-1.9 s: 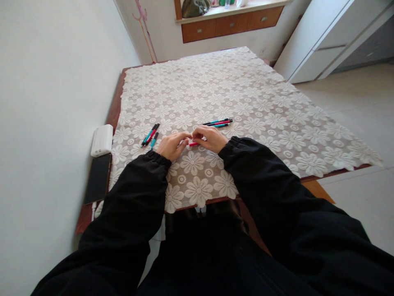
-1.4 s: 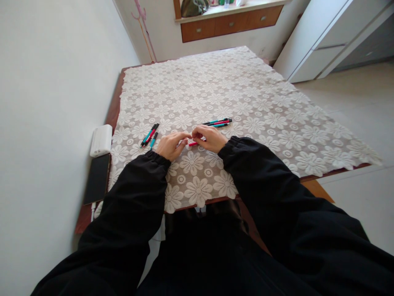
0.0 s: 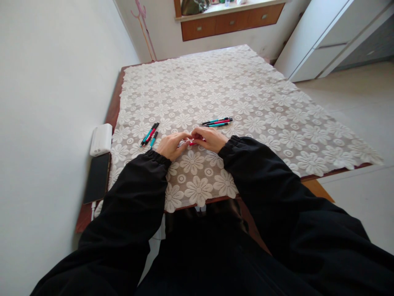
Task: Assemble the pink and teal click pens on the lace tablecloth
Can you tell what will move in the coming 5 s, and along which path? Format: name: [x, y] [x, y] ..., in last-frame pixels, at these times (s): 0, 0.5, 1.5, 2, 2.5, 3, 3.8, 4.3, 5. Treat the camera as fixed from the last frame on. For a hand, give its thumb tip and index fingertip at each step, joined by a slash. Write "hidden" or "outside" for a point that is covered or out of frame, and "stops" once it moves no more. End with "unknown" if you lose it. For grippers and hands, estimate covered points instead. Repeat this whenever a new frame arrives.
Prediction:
pink click pen barrel: [194, 143] [194, 143] [193, 142] [195, 141] [194, 135] [195, 134] [196, 137] stops
left hand: [189, 143]/[191, 139] [190, 143]/[192, 139] [189, 142]/[190, 140] [186, 137]/[188, 137] [184, 136]/[185, 135] [183, 136]/[184, 134] [186, 138]/[187, 137] stops
right hand: [193, 141]/[194, 140] [193, 142]/[194, 141] [191, 144]/[193, 142] [195, 141]/[194, 141] [198, 136]/[190, 136] [199, 136]/[188, 134] [193, 139]/[190, 139] stops

